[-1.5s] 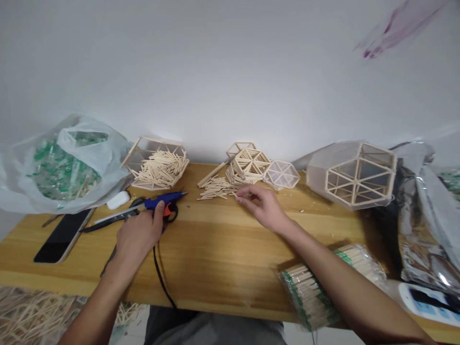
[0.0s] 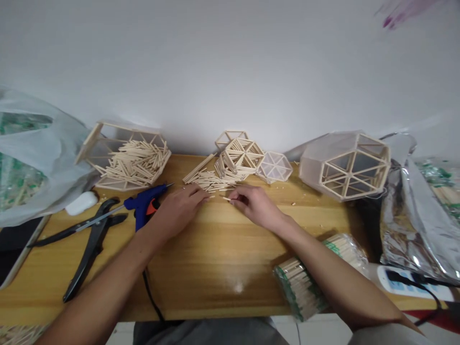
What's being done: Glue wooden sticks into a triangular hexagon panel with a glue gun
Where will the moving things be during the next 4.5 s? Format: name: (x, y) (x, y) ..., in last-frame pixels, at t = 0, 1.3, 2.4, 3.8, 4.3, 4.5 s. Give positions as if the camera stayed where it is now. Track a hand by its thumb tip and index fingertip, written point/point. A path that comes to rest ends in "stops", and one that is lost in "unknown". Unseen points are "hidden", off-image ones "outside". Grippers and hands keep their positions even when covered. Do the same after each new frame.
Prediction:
short wooden stick: (211, 196) (218, 203) (218, 207) stops
left hand: (206, 199)/(209, 199) (211, 204)/(214, 204) (212, 212)/(221, 207) (217, 213)/(224, 208) stops

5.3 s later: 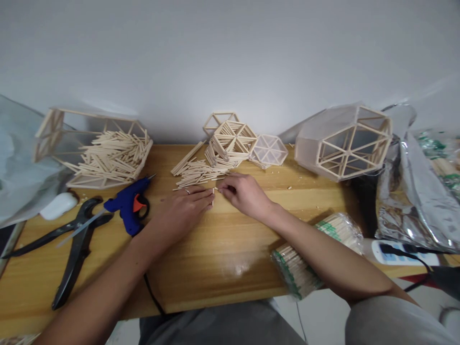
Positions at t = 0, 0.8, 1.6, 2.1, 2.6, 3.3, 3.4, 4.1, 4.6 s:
blue hot glue gun: (127, 200) (127, 200) (126, 200) (115, 225) (167, 174) (168, 182) stops
short wooden stick: hidden hidden (226, 173) (216, 178) (217, 177) (216, 181) (216, 181) (217, 182) (219, 177)
left hand: (210, 204)/(216, 199) (207, 203)/(215, 196) (138, 213)/(128, 232) (128, 242)/(134, 229) (176, 178)/(180, 187) (174, 182)/(175, 202) (175, 182)/(176, 202) (175, 182)/(174, 203) (184, 183)/(182, 189)
right hand: (224, 189)/(219, 193) (222, 189)/(218, 192) (229, 180)/(225, 182) (219, 186)/(212, 180) (223, 181)/(221, 181) (222, 184)/(220, 182) (221, 184)/(220, 183) (220, 185)/(218, 184) (222, 181)/(219, 180)

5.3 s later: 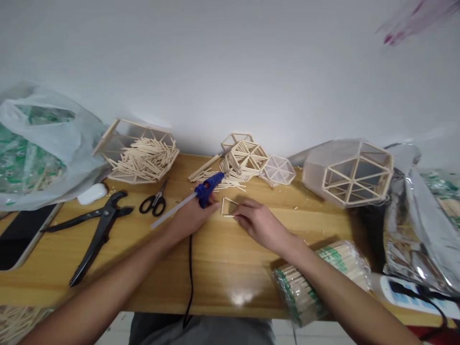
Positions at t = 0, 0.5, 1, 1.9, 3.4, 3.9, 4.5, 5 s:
right hand: (237, 215)/(231, 219) (237, 213)/(229, 217) (231, 214)/(228, 218) (234, 214)/(227, 221) (232, 213)/(227, 219) (240, 212)/(235, 203) stops

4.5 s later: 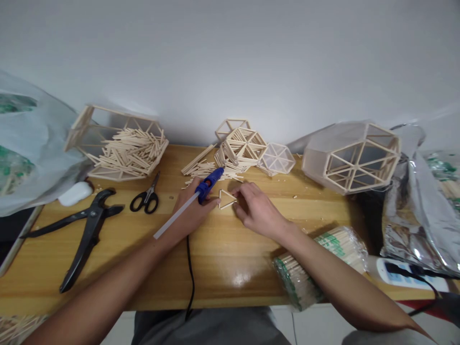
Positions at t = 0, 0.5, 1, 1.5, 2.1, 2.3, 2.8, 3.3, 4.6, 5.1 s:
blue hot glue gun: (208, 184) (204, 184) (200, 196) (211, 200) (211, 199) (211, 199) (197, 195) (203, 189) (208, 189) (208, 188)
left hand: (218, 198)/(208, 192) (215, 192)/(207, 190) (208, 198)/(200, 205) (219, 203)/(211, 207) (220, 202)/(213, 204) (219, 203)/(213, 204) (206, 198)/(195, 209) (214, 195)/(207, 194) stops

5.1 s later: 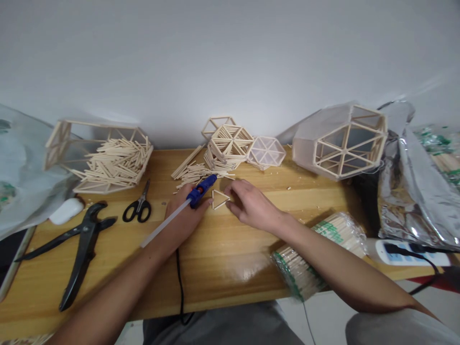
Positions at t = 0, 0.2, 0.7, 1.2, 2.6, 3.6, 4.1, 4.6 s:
blue hot glue gun: (201, 190) (200, 190) (201, 190) (200, 190) (199, 191) (203, 204) (188, 195) (185, 192)
left hand: (208, 198)/(200, 194) (208, 198)/(200, 195) (208, 198)/(201, 195) (208, 198)/(200, 195) (207, 197)/(200, 195) (208, 209)/(201, 210) (197, 196)/(192, 197) (196, 194)/(192, 196)
right hand: (231, 202)/(227, 198) (231, 202)/(227, 198) (231, 202)/(227, 198) (231, 202)/(227, 198) (231, 201)/(227, 196) (236, 197)/(229, 192) (229, 191)/(232, 188) (232, 185)/(230, 180)

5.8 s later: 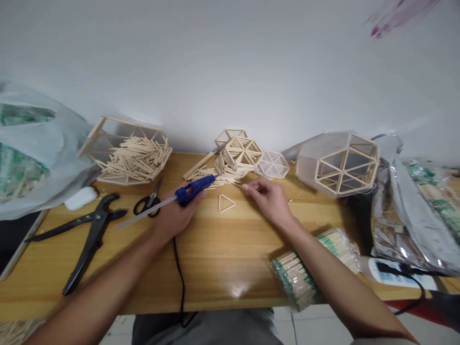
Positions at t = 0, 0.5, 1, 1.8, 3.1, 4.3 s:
short wooden stick: (238, 186) (237, 186) (240, 184) (234, 190) hidden (231, 212)
left hand: (203, 192)/(199, 194) (204, 192)/(201, 192) (202, 191)/(199, 195) (201, 194)/(197, 209) (201, 194)/(193, 210) (207, 196)/(203, 197)
right hand: (242, 186)/(245, 190) (241, 192)/(235, 192) (245, 187)/(237, 184) (238, 194)/(234, 193) unknown

